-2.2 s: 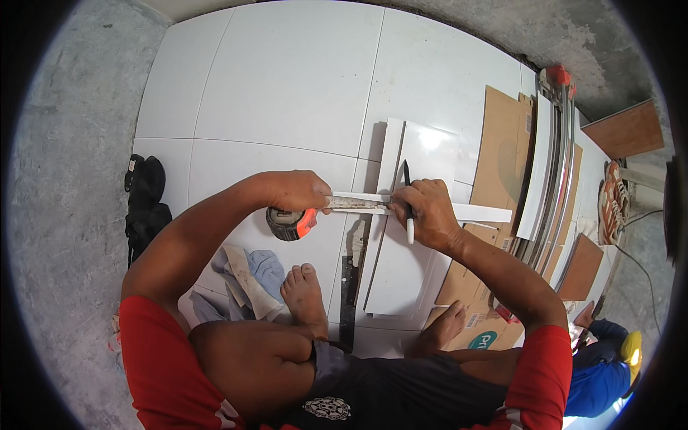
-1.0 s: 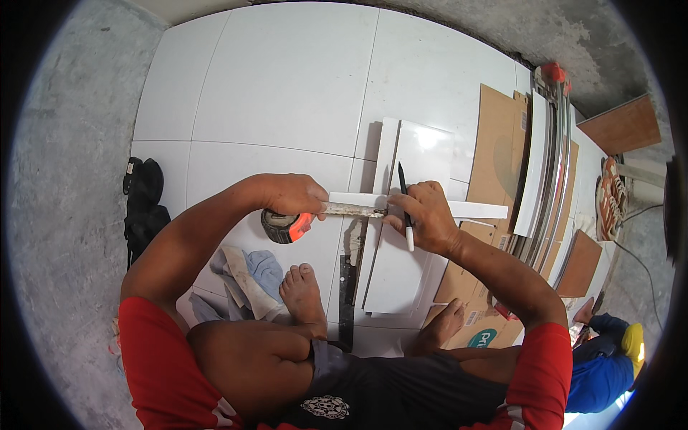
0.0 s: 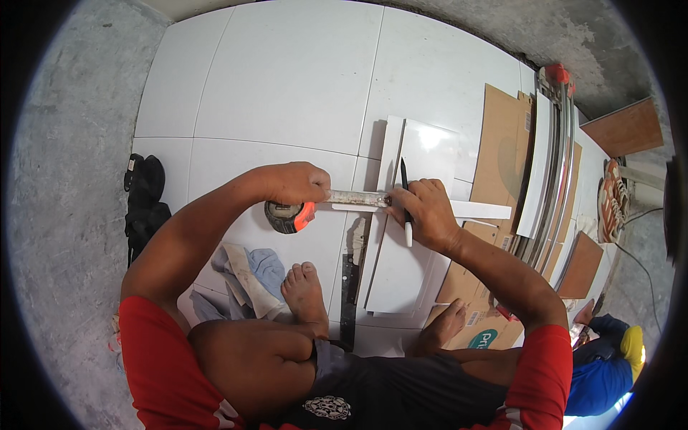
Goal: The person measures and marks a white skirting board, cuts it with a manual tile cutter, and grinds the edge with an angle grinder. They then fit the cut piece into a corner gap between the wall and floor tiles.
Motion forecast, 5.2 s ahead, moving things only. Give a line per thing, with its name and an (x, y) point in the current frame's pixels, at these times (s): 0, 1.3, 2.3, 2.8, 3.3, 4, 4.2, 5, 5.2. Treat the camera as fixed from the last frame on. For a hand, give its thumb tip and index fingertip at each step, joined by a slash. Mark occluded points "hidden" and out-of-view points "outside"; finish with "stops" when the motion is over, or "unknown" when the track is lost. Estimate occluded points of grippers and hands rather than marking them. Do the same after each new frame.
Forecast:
orange and black tape measure: (289, 216) (294, 205) (293, 206) (293, 206) (290, 206) (275, 190) (271, 192) (271, 206) (271, 210)
black and white marker pen: (406, 202) (412, 190) (412, 190) (412, 191) (419, 190) (438, 215) (444, 210) (469, 185) (472, 193)
narrow white skirting strip: (419, 205) (418, 206) (417, 206) (418, 206) (418, 205) (420, 215) (401, 215) (388, 203) (385, 195)
left hand: (326, 196)/(319, 202) (329, 187)/(323, 195) (328, 187)/(324, 195) (328, 187)/(324, 195) (324, 187)/(319, 194) (308, 162)/(303, 174) (304, 162)/(299, 174) (306, 180)/(300, 191) (306, 187)/(300, 196)
right hand: (393, 210)/(393, 196) (411, 196)/(396, 181) (414, 198)/(395, 181) (412, 198)/(395, 181) (414, 198)/(402, 180) (430, 227)/(428, 208) (445, 220)/(435, 205) (467, 197)/(464, 189) (470, 204)/(466, 193)

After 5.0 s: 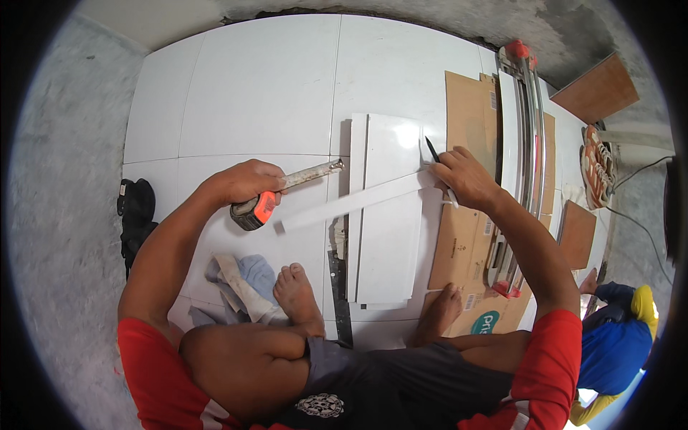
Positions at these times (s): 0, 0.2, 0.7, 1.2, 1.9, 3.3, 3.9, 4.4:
black and white marker pen: (441, 169) (446, 176) (457, 175) (461, 173) (450, 169) (391, 181) (385, 184) (383, 186)
narrow white skirting strip: (365, 198) (362, 190) (373, 187) (380, 185) (372, 186) (380, 187) stops
right hand: (441, 181)/(437, 172) (445, 187)/(439, 176) (458, 187)/(449, 171) (456, 188)/(452, 168) (435, 181)/(437, 163) (368, 183)/(366, 180) (364, 188)/(361, 185) (360, 189)/(358, 185)

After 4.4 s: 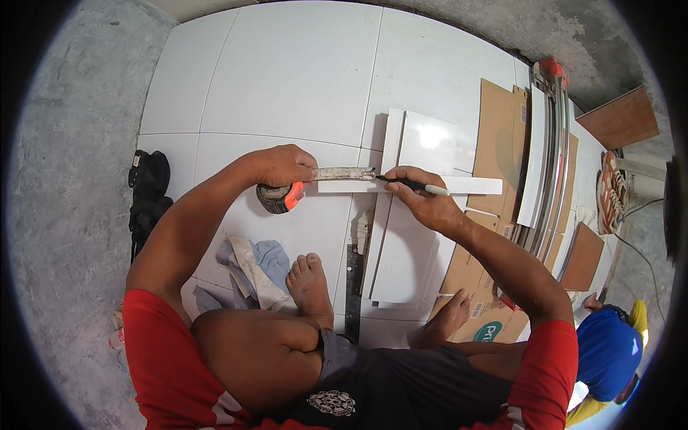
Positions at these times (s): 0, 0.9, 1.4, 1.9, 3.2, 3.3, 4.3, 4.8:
orange and black tape measure: (279, 197) (280, 197) (274, 194) (260, 201) (268, 199) stops
black and white marker pen: (413, 185) (412, 187) (433, 185) (472, 195) (606, 267) (596, 263) (540, 267) (540, 267)
narrow white skirting strip: (411, 186) (411, 186) (411, 186) (398, 182) (473, 93) (476, 88) (425, 85) (361, 95)
wider white tile piece: (535, 158) (535, 158) (535, 158) (535, 158) (535, 158) (535, 158) (540, 142) (520, 161)
left hand: (312, 177)/(307, 183) (313, 176)/(306, 183) (303, 169)/(300, 178) (285, 174)/(276, 176) (496, 85)/(489, 67) (495, 89)/(487, 66) (449, 96)/(425, 71) (387, 100)/(353, 78)
right hand: (391, 186)/(387, 181) (391, 190)/(387, 185) (410, 187)/(407, 177) (463, 201)/(464, 178) (590, 265)/(591, 265) (580, 265)/(580, 269) (513, 180)/(534, 167) (499, 183)/(524, 165)

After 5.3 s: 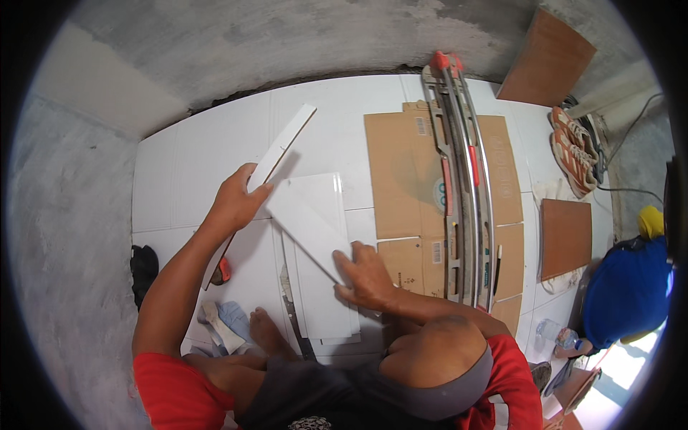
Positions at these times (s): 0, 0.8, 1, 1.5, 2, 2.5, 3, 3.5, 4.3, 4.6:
narrow white skirting strip: (254, 185) (376, 138) (378, 134) (385, 126) (385, 123) (407, 100) (412, 91) stops
wider white tile piece: (317, 236) (352, 261) stops
manual tile cutter with red lever: (470, 180) (468, 175) (468, 174) (469, 170) (472, 163) (488, 138) (504, 125) (505, 123) (507, 116) (508, 114)
left hand: (270, 185)/(260, 171) (390, 147)/(388, 128) (389, 141)/(387, 123) (392, 135)/(391, 119) (394, 133)/(395, 116) (412, 107)/(414, 91) (413, 100)/(419, 81) stops
right hand: (342, 286)/(339, 253) (475, 196)/(476, 171) (480, 200)/(481, 175) (478, 186)/(478, 166) (491, 180)/(490, 157) (513, 128)/(521, 106) (509, 131)/(518, 104) (506, 132)/(516, 108) stops

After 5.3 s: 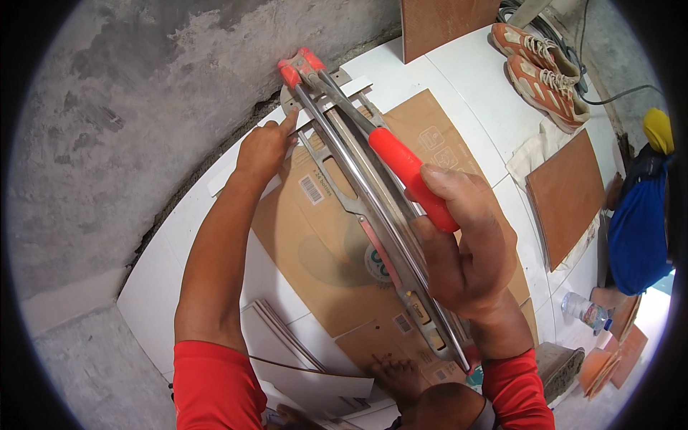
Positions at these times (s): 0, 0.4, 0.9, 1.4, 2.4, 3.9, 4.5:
right hand: (426, 216)/(430, 171) (422, 218)/(431, 175) (421, 247)/(429, 199) (431, 228)/(412, 204) (434, 236)/(418, 209) (432, 239)/(420, 210) (430, 242)/(420, 214)

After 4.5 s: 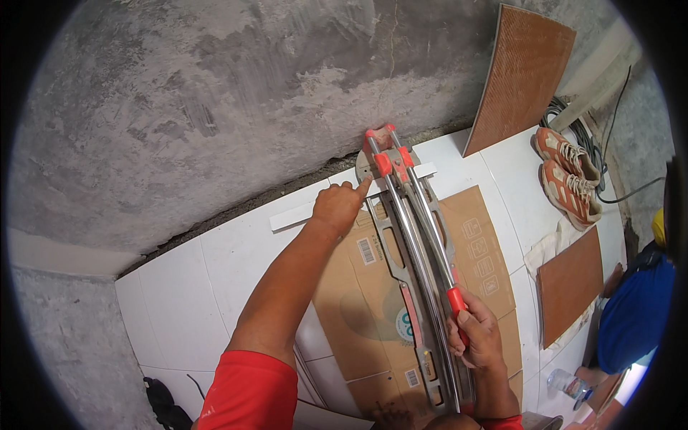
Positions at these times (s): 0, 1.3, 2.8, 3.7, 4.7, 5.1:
narrow white skirting strip: hidden (355, 196) (353, 194) (344, 196) (297, 285) (172, 336)
manual tile cutter with red lever: (433, 266) (433, 263) (432, 262) (431, 270) (428, 280) (428, 280)
right hand: (461, 313)/(454, 290) (456, 310)/(455, 292) (447, 279)/(447, 262) (437, 290)/(451, 262) (362, 339)/(373, 304) (244, 368)/(244, 354)

